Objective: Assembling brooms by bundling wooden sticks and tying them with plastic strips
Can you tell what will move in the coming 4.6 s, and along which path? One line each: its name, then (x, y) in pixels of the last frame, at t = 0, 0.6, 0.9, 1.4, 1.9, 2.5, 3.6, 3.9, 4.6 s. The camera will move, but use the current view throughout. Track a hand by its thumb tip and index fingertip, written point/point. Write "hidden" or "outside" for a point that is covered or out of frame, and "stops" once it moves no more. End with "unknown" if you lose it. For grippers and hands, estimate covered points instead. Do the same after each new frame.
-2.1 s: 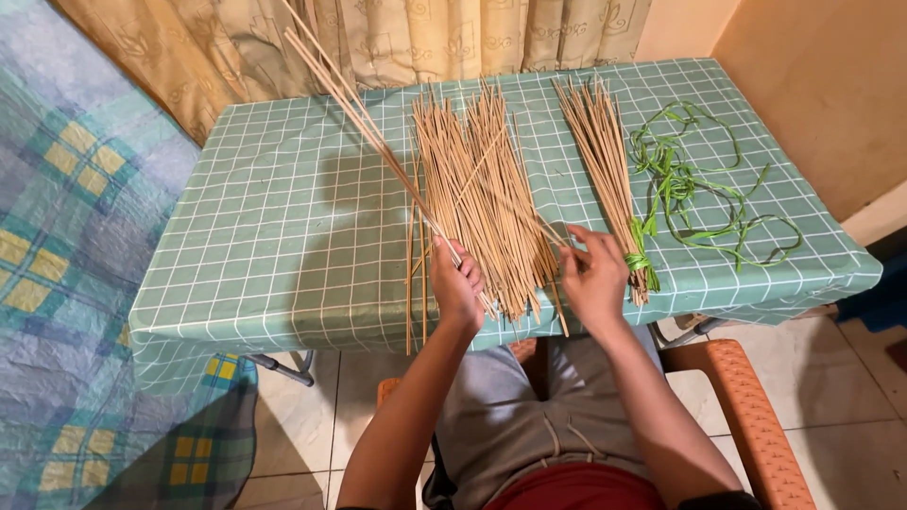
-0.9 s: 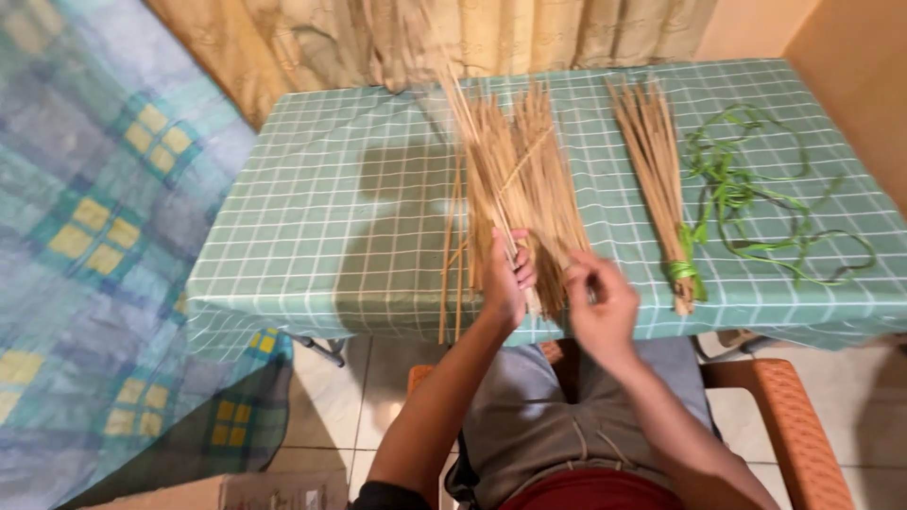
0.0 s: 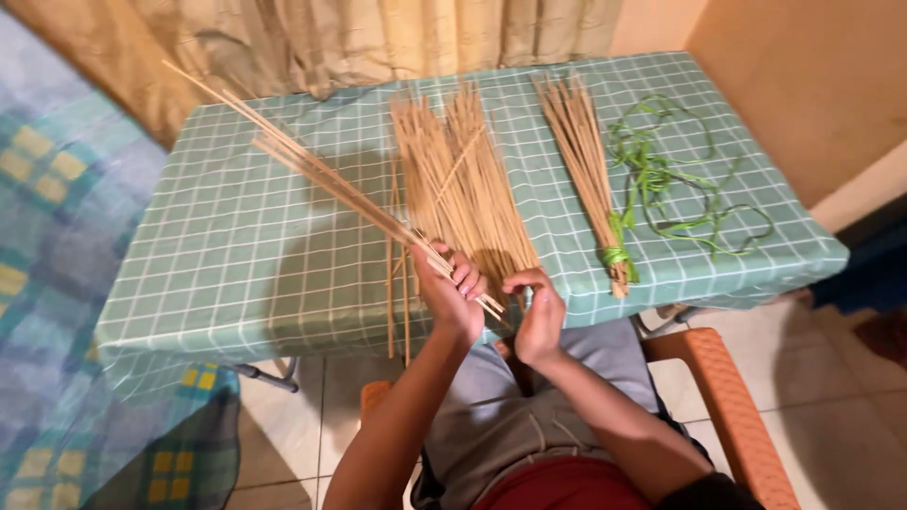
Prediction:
untied bunch of wooden sticks: (354, 201) (395, 168) (367, 163) (371, 162) (371, 162) (372, 155) (372, 147) (354, 173) (349, 193)
thin wooden stick: hidden hidden hidden (511, 215) (549, 164) hidden hidden hidden hidden
thin wooden stick: hidden hidden hidden hidden hidden hidden (543, 128) (387, 191) hidden
left hand: (409, 246)/(442, 249) (450, 250)/(486, 263) (428, 242)/(463, 256) (429, 242)/(464, 256) (429, 243)/(461, 256) (456, 238)/(474, 254) (423, 235)/(458, 242) (431, 236)/(453, 239) (397, 235)/(424, 238)
right hand: (554, 290)/(507, 283) (512, 266)/(500, 265) (512, 275)/(518, 257) (516, 277)/(514, 249) (581, 237)/(580, 219) (481, 295)/(477, 280) (566, 240)/(565, 233) (490, 284)/(491, 272) (495, 312)/(488, 289)

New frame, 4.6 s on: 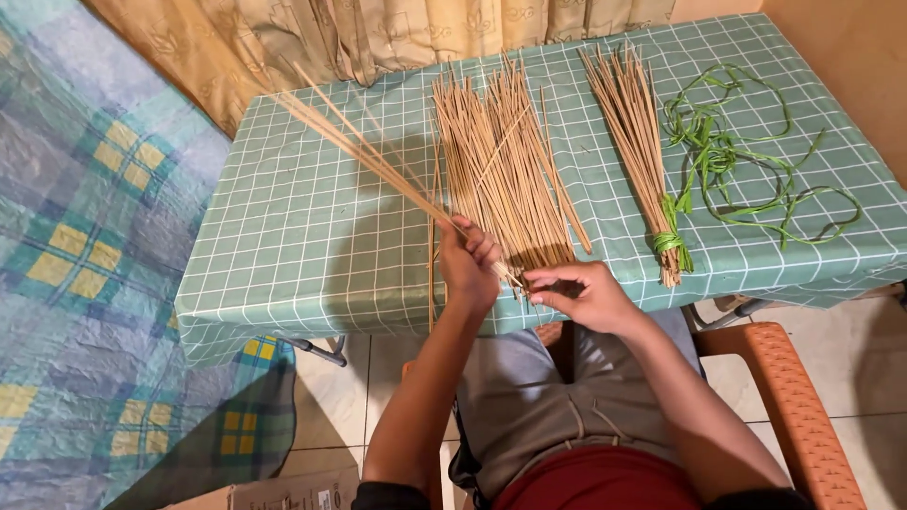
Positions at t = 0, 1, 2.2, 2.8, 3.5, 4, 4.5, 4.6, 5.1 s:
untied bunch of wooden sticks: (390, 178) (450, 134) (418, 129) (397, 151) (428, 144) (439, 147) (439, 139) (436, 142) (423, 146)
left hand: (436, 220)/(463, 224) (485, 218)/(516, 238) (461, 219)/(496, 235) (468, 214)/(495, 232) (470, 220)/(501, 245) (468, 213)/(496, 221) (472, 217)/(495, 227) (470, 219)/(492, 229) (466, 221)/(486, 232)
right hand: (534, 300)/(526, 277) (524, 292)/(538, 285) (615, 234)/(615, 242) (513, 289)/(515, 281) (517, 292)/(528, 283) (566, 272)/(573, 253) (592, 272)/(598, 228) (595, 270)/(604, 226) (601, 261)/(612, 216)

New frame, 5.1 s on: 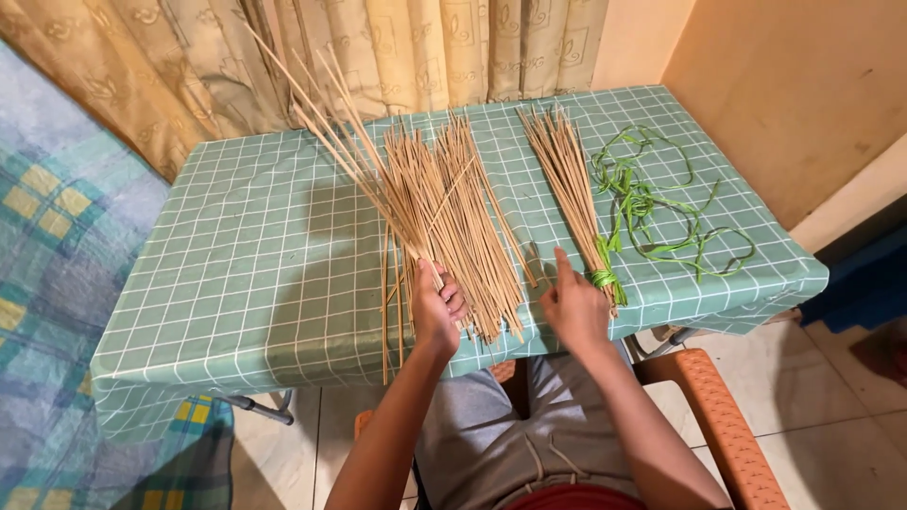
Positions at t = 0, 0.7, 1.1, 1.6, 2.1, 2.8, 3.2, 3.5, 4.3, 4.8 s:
untied bunch of wooden sticks: (377, 191) (409, 197) (356, 199) (343, 205) (394, 192) (386, 185) (408, 185) (414, 185) (391, 182) (393, 187)
thin wooden stick: hidden (412, 232) (382, 265) hidden hidden hidden hidden hidden hidden hidden
left hand: (420, 263)/(440, 272) (452, 260)/(473, 276) (383, 260)/(424, 264) (375, 263)/(413, 274) (417, 263)/(449, 280) (412, 266)/(445, 284) (429, 265)/(472, 274) (451, 263)/(472, 285) (433, 262)/(457, 280) (428, 264)/(458, 281)
right hand: (548, 296)/(555, 254) (483, 322)/(478, 291) (488, 324)/(486, 299) (488, 361)/(482, 343) (491, 311)/(497, 311) (534, 295)/(533, 265) (533, 289)/(528, 266) (476, 326)/(471, 313) (522, 312)/(527, 283) (548, 290)/(539, 269)

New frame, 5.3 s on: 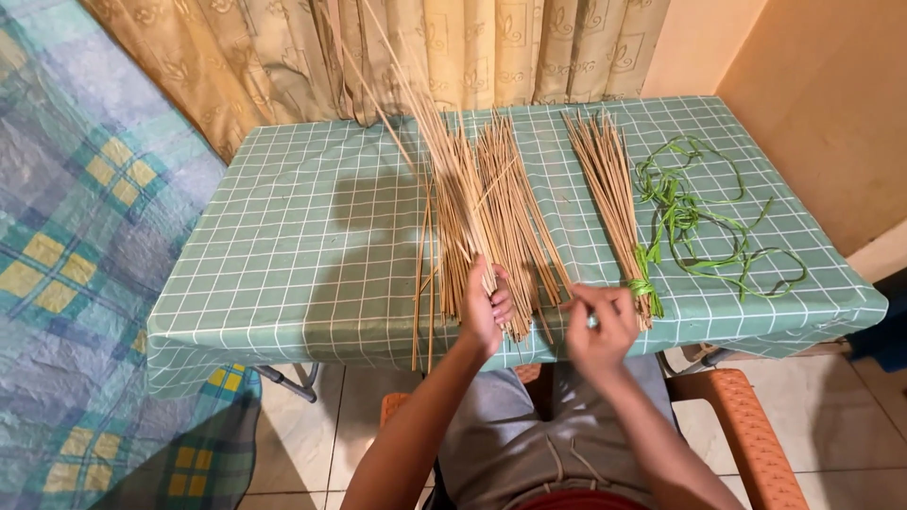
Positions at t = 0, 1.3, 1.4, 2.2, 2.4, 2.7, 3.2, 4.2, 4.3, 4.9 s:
untied bunch of wooden sticks: (451, 184) (444, 175) (442, 174) (436, 176) (432, 174) (441, 174) (462, 201) (481, 219) (484, 196) (470, 217)
thin wooden stick: hidden hidden hidden (554, 214) (562, 215) (565, 220) (483, 249) hidden hidden hidden
left hand: (476, 259)/(504, 278) (462, 255)/(492, 274) (461, 255)/(490, 274) (459, 256)/(485, 275) (458, 256)/(485, 276) (462, 257)/(490, 276) (475, 249)/(512, 265) (524, 280)/(515, 281) (518, 267)/(513, 282) (489, 256)/(507, 289)
right hand: (580, 292)/(570, 291) (536, 300)/(546, 292) (547, 302)/(558, 282) (613, 277)/(599, 268) (624, 274)/(613, 266) (631, 279)/(615, 279) (520, 350)/(508, 353) (518, 339)/(507, 352) (518, 341)/(506, 352) (508, 349)/(497, 360)

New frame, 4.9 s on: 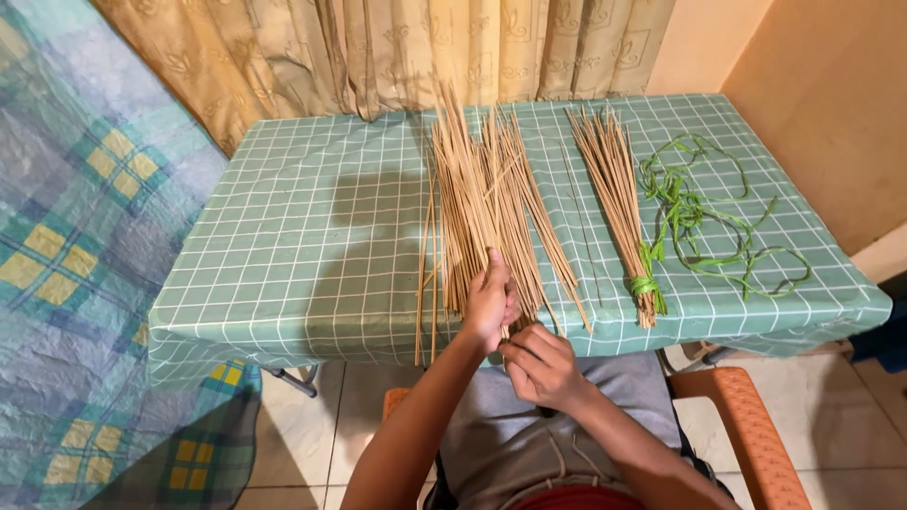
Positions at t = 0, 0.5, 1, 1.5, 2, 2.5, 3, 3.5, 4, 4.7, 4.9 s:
untied bunch of wooden sticks: (473, 213) (412, 204) (449, 192) (446, 195) (446, 188) (462, 190) (440, 188) (446, 196) (485, 189) (537, 170) (522, 189)
thin wooden stick: hidden hidden hidden (550, 204) (605, 183) hidden hidden hidden hidden hidden hidden
thin wooden stick: hidden hidden hidden hidden hidden hidden hidden (554, 214) (482, 215) hidden hidden
left hand: (491, 252)/(509, 285) (436, 278)/(449, 284) (462, 253)/(496, 272) (455, 252)/(488, 267) (461, 249)/(492, 265) (489, 244)/(504, 263) (437, 248)/(488, 263) (448, 247)/(488, 265) (524, 227)/(531, 255) (574, 242)/(587, 280) (569, 246)/(566, 289)
right hand: (511, 345)/(499, 355) (464, 362)/(454, 355) (530, 322)/(521, 305) (577, 290)/(577, 259) (628, 258)/(619, 239) (529, 326)/(518, 315) (524, 313)/(535, 294) (589, 290)/(581, 271) (552, 321)/(547, 301) (618, 278)/(610, 269) (668, 241)/(674, 231)

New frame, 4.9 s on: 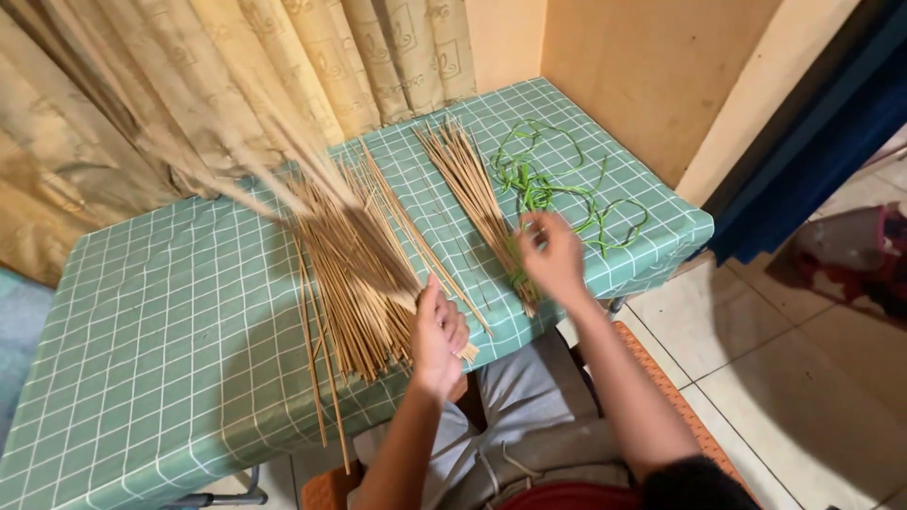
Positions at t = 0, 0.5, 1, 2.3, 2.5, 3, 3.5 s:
untied bunch of wooden sticks: (361, 238) (330, 255) (255, 265) (266, 262) (263, 264) (262, 268) (270, 258)
tangled green plastic strips: (547, 187) (547, 187) (537, 183) (523, 190) stops
thin wooden stick: hidden hidden hidden (399, 221) (405, 222) (430, 205) (314, 275)
left hand: (427, 276)/(438, 319) (379, 298)/(402, 324) (336, 304)/(354, 324) (334, 301)/(356, 318) (334, 301)/(356, 319) (336, 300)/(355, 318) (346, 295)/(371, 306)
right hand: (518, 236)/(521, 224) (566, 202)/(574, 189) (563, 197)/(571, 190) (431, 273)/(452, 264) (442, 276)/(452, 273) (473, 263)/(476, 264) (406, 352)/(404, 352)

